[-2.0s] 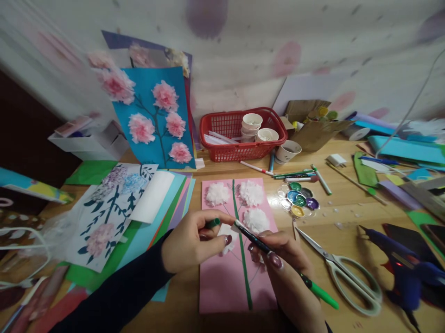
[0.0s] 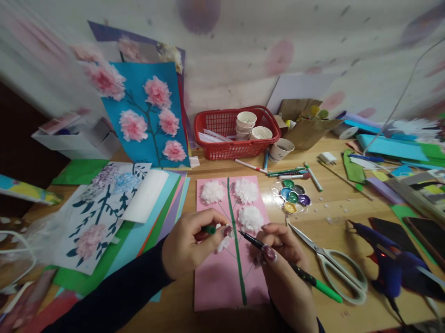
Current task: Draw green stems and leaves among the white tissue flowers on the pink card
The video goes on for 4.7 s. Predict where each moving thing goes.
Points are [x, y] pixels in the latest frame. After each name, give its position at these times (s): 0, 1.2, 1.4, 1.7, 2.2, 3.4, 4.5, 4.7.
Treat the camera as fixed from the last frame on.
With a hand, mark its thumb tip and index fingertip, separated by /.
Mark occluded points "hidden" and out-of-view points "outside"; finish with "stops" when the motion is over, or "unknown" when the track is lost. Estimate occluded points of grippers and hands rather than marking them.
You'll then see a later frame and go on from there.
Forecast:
black and green marker pen: [289, 265] [294, 256] [286, 220] [244, 194] [242, 194] stops
green marker cap: [209, 229] [174, 191] [177, 192] [196, 205] [201, 206] [177, 202] [199, 217] [199, 217]
small white tissue scrap: [229, 232] [185, 190] [189, 190] stops
left hand: [228, 228]/[227, 235] [183, 190]/[181, 192] [184, 192]/[182, 195] [206, 216]/[203, 195] [207, 222]/[203, 196] [173, 203]/[179, 204] [205, 222]/[201, 212] [204, 221]/[201, 212]
right hand: [266, 248]/[265, 232] [273, 244]/[268, 238] [247, 211]/[252, 222] [219, 193]/[229, 200] stops

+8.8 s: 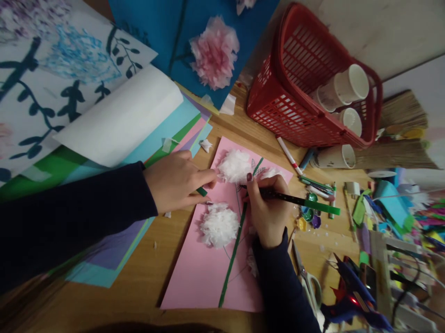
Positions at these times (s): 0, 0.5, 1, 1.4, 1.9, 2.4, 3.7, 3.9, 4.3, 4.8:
black and green marker pen: [289, 199] [291, 200] [291, 200] [290, 199] [285, 198] [352, 244] [289, 221] stops
green marker cap: [202, 191] [202, 192] [202, 192] [202, 192] [203, 186] [207, 186] [215, 192] stops
pink card with white tissue flowers: [241, 223] [241, 223] [241, 223] [241, 223] [235, 237] [221, 253] [222, 246] stops
left hand: [207, 198]/[206, 187] [206, 196]/[204, 187] [207, 197]/[205, 187] [208, 197]/[207, 186] [208, 190]/[210, 182] [216, 183]/[223, 182] [210, 182]/[234, 189] stops
right hand: [249, 177]/[258, 191] [250, 178]/[258, 193] [250, 179]/[258, 194] [250, 183]/[258, 196] [251, 185]/[259, 197] [301, 217]/[302, 231] [253, 199]/[261, 210] [253, 199]/[260, 210] [253, 202]/[261, 215] [253, 207]/[263, 221]

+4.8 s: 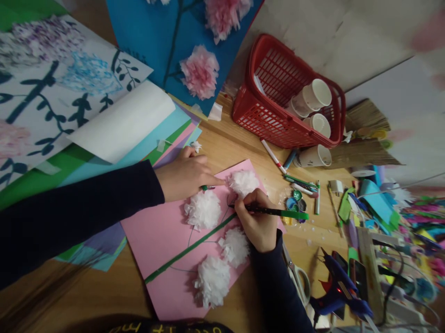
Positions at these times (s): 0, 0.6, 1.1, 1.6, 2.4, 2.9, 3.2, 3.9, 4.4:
right hand: [238, 199]/[247, 211] [239, 190]/[246, 202] [239, 190]/[245, 203] [240, 188]/[246, 201] [240, 196]/[247, 208] [242, 195]/[249, 208] [241, 189]/[247, 202] [240, 193]/[246, 206] [240, 188]/[247, 202]

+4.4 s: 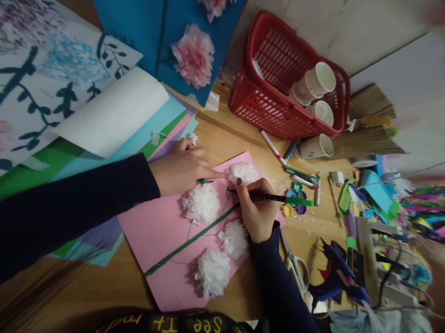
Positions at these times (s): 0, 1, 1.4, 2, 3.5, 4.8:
black and green marker pen: [271, 197] [268, 197] [272, 197] [271, 196] hidden [286, 220]
pink card with white tissue flowers: [209, 227] [209, 226] [209, 227] [209, 227] [234, 208] [236, 205]
left hand: [202, 173]/[219, 179] [200, 174]/[219, 179] [198, 172]/[221, 177] [199, 173]/[221, 178] [192, 183]/[197, 181] [217, 235]/[228, 230]

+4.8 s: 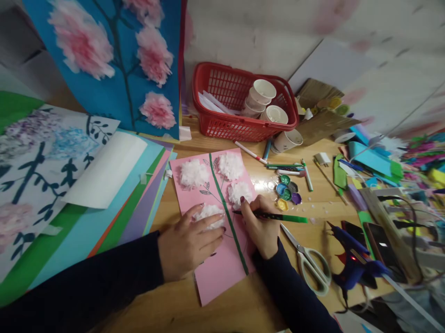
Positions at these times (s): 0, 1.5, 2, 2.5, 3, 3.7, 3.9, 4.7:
left hand: [215, 248]/[225, 240] [208, 244]/[225, 240] stops

